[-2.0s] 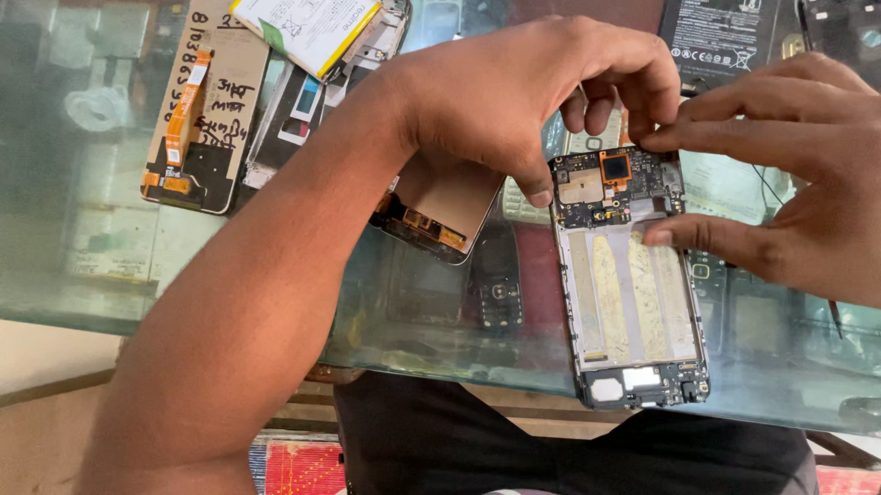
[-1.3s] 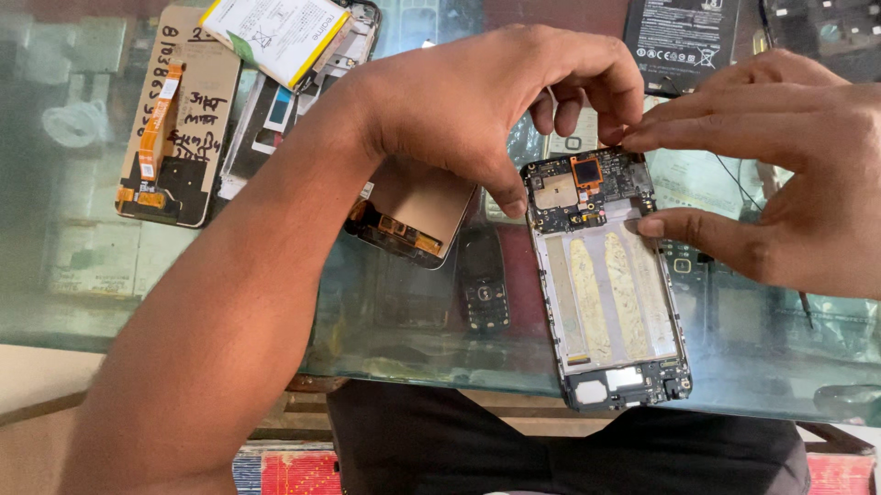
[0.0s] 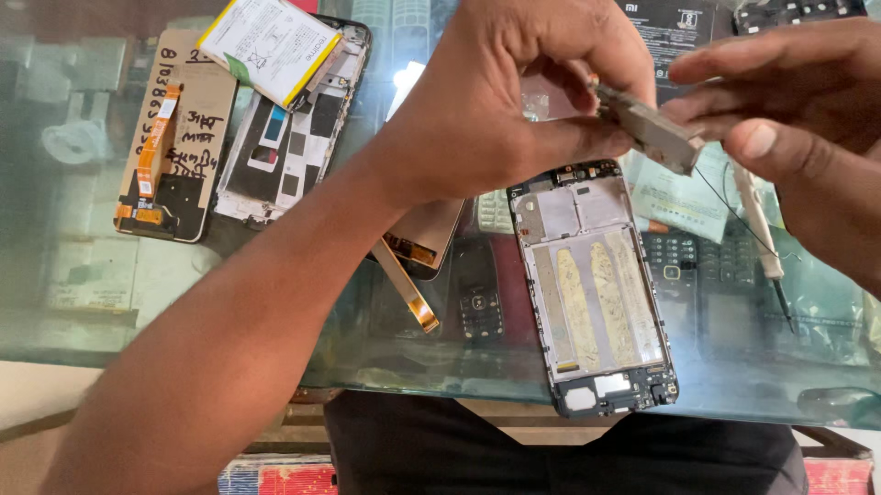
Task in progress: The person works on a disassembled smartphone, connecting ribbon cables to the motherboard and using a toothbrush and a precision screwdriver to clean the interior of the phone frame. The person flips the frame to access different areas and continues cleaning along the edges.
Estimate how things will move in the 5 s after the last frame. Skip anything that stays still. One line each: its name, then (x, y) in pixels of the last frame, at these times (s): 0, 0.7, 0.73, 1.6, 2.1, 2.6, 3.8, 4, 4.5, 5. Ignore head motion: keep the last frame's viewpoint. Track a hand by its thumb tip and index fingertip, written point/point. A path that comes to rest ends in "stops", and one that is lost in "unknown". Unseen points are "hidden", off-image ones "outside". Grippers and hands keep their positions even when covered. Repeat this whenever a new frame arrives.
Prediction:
phone motherboard: (647, 127) (592, 180) (591, 180) (610, 134) (586, 191) (589, 195) (593, 198) (592, 199) (589, 203) (592, 209)
left hand: (636, 140)/(638, 121) (579, 133)/(605, 112) (577, 138)/(603, 115) (574, 92)/(593, 90) (565, 157)/(588, 139) (548, 161)/(587, 144) (500, 208)/(532, 226) (491, 207)/(517, 226) (501, 225)/(513, 189) (505, 218)/(543, 162)
right hand: (730, 146)/(727, 72) (665, 171)/(655, 123) (664, 173)/(653, 124) (673, 163)/(668, 122) (634, 217)/(643, 171) (639, 230)/(635, 172) (645, 223)/(646, 172) (644, 228)/(644, 176) (639, 235)/(637, 179) (640, 239)/(636, 185)

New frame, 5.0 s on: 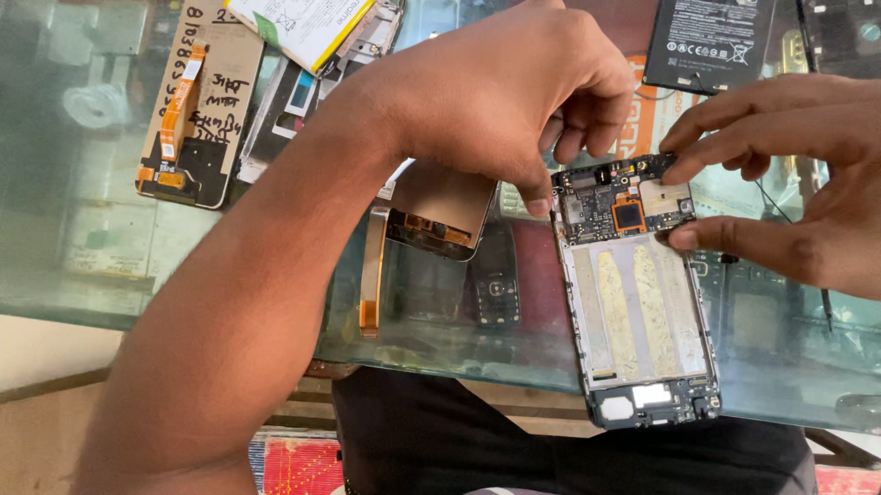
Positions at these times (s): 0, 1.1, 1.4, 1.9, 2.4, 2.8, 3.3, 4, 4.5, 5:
black smartphone frame: (635, 294) (632, 292) (623, 298) (618, 299) (619, 301) (617, 304) (621, 308) (616, 313) (610, 313) (605, 318)
phone motherboard: (625, 201) (617, 199) (616, 204) (614, 205) (614, 210) (610, 211) (620, 215) (617, 221) stops
left hand: (536, 207)/(582, 148) (540, 202)/(569, 169) (533, 201)/(558, 173) (527, 219)/(562, 170) (532, 219)/(559, 171) (530, 220)/(554, 171) (525, 206)/(558, 178) (614, 229)/(646, 179) (622, 234)/(660, 196) (617, 235)/(648, 206)
right hand: (676, 235)/(675, 177) (668, 235)/(659, 178) (671, 242)/(658, 184) (667, 248)/(662, 186) (663, 255)/(659, 194) (663, 255)/(655, 198) (744, 166)/(727, 165) (800, 236)/(823, 165) (630, 427)/(659, 368) (618, 441)/(654, 377)

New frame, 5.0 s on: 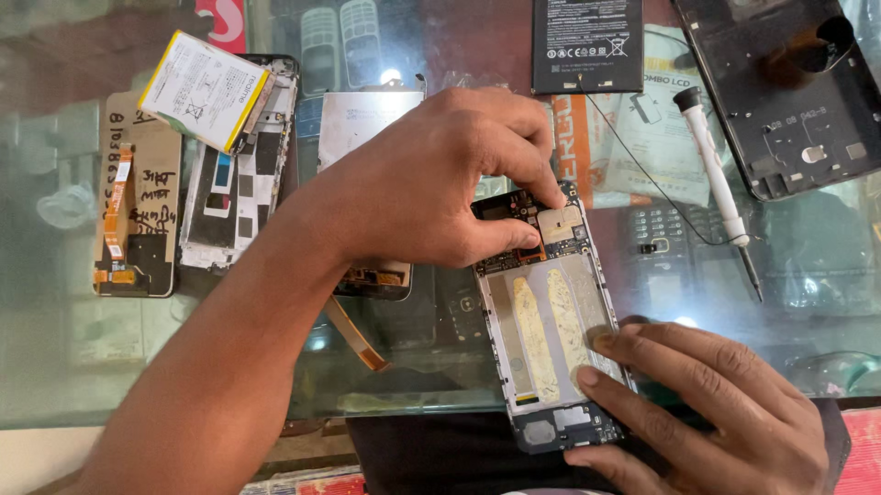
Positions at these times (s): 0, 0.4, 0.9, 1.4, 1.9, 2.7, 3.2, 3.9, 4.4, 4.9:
black smartphone frame: (551, 316) (558, 318) (568, 316) (574, 309) (573, 311) (577, 310) (576, 303) (562, 307) stops
left hand: (531, 241)/(551, 211) (514, 186)/(534, 129) (481, 241)/(527, 178) (477, 244)/(517, 174) (488, 253)/(516, 182) (478, 257)/(508, 186) (356, 208)/(333, 172) (487, 328)/(470, 290) stops
right hand: (567, 441)/(593, 372) (645, 481)/(654, 400) (607, 222)/(576, 182) (620, 270)/(582, 233) (619, 277)/(583, 240) (618, 269)/(582, 240) (604, 270)/(580, 242) (586, 235)/(553, 185) (574, 232)/(551, 196) (596, 218)/(560, 188)

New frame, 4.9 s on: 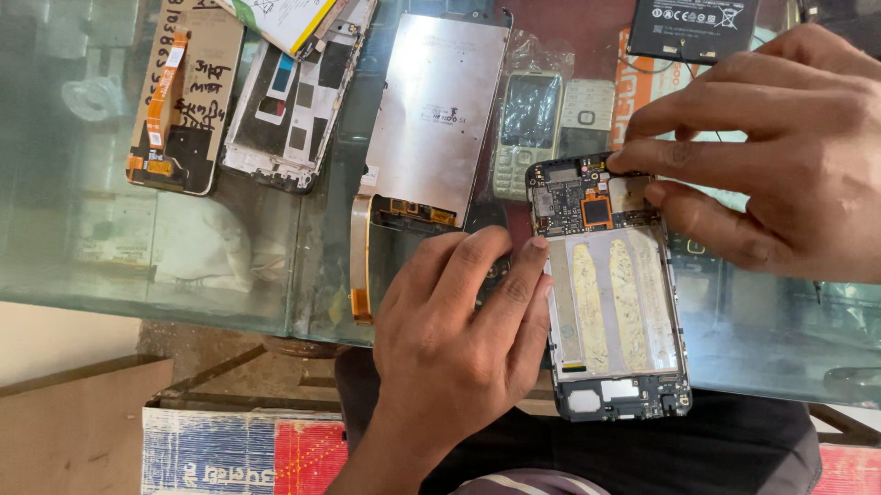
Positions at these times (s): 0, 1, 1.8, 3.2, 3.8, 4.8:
black smartphone frame: (608, 286) (608, 293) (611, 288) (625, 303) outside outside
phone motherboard: (595, 195) (598, 197) (601, 192) (648, 232) hidden hidden
left hand: (544, 286)/(537, 239) (543, 284)/(536, 244) (544, 283)/(536, 243) (591, 294)/(568, 174) outside outside
right hand: (664, 198)/(633, 160) (677, 190)/(636, 161) (640, 193)/(642, 138) (689, 245)/(721, 152) outside outside

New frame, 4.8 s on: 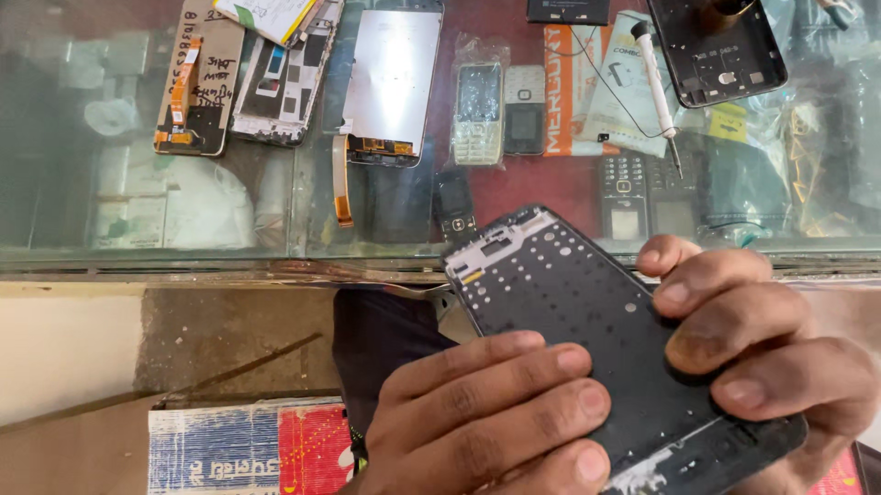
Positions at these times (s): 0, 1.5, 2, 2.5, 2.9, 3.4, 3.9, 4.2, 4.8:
black smartphone frame: (619, 351) (460, 186) (462, 182) (470, 177) (475, 179) (433, 93) (445, 80) (448, 80) (435, 92)
cream toothbrush with blue bristles: (836, 10) (836, 10) (836, 10) (836, 10) (836, 10) (836, 10) (836, 10) outside (574, 276)
left hand: (590, 448)/(595, 439) (535, 314)/(537, 308) (502, 284)/(519, 284) (519, 251)/(510, 227) (547, 232)/(530, 205) (519, 146)/(483, 105) (525, 133)/(504, 110) (529, 139)/(507, 111) (524, 129)/(499, 106)
right hand: (747, 458)/(737, 387) (620, 291)/(654, 262) (618, 282)/(660, 252) (615, 247)/(651, 238) (615, 227)/(640, 214) (692, 193)/(713, 179) (874, 50)/outside outside (586, 303)/(559, 300)

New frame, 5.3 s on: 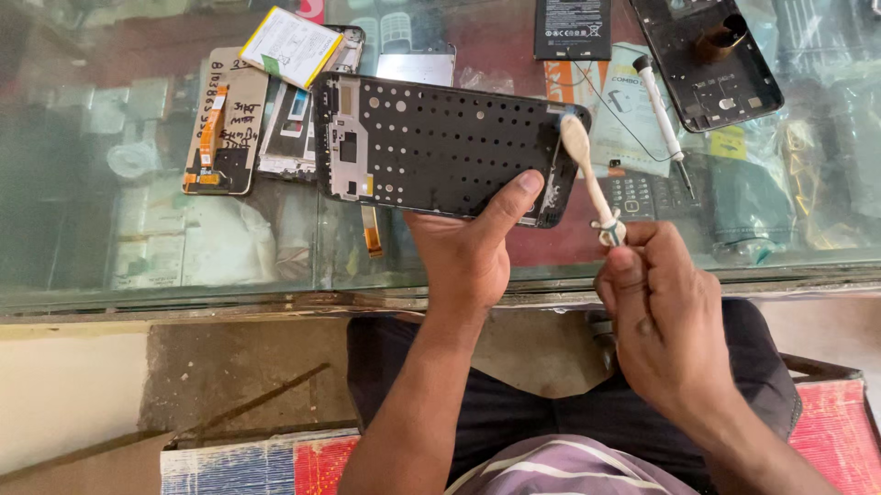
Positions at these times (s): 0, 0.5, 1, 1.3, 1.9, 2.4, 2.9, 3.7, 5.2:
black smartphone frame: (453, 150) (463, 141) (464, 143) (463, 146) (470, 141) (469, 141) (471, 136) (474, 139) (486, 133)
cream toothbrush with blue bristles: (606, 220) (631, 240) (634, 241) (616, 261) (622, 259) (613, 265) (647, 239) (661, 255) (712, 160)
left hand: (532, 179)/(506, 161) (534, 183)/(516, 164) (537, 194)/(519, 171) (535, 193)/(515, 169) (538, 194)/(517, 165) (545, 190)/(528, 167) (542, 197)/(524, 173) (545, 199)/(527, 176) (557, 187)/(545, 175)
right hand: (621, 253)/(619, 263) (671, 230)/(681, 246) (693, 231)/(698, 249) (661, 245)/(673, 265) (657, 255)/(668, 266) (652, 257)/(668, 270) (677, 261)/(682, 280) (681, 264)/(689, 277) (605, 166)/(610, 181)

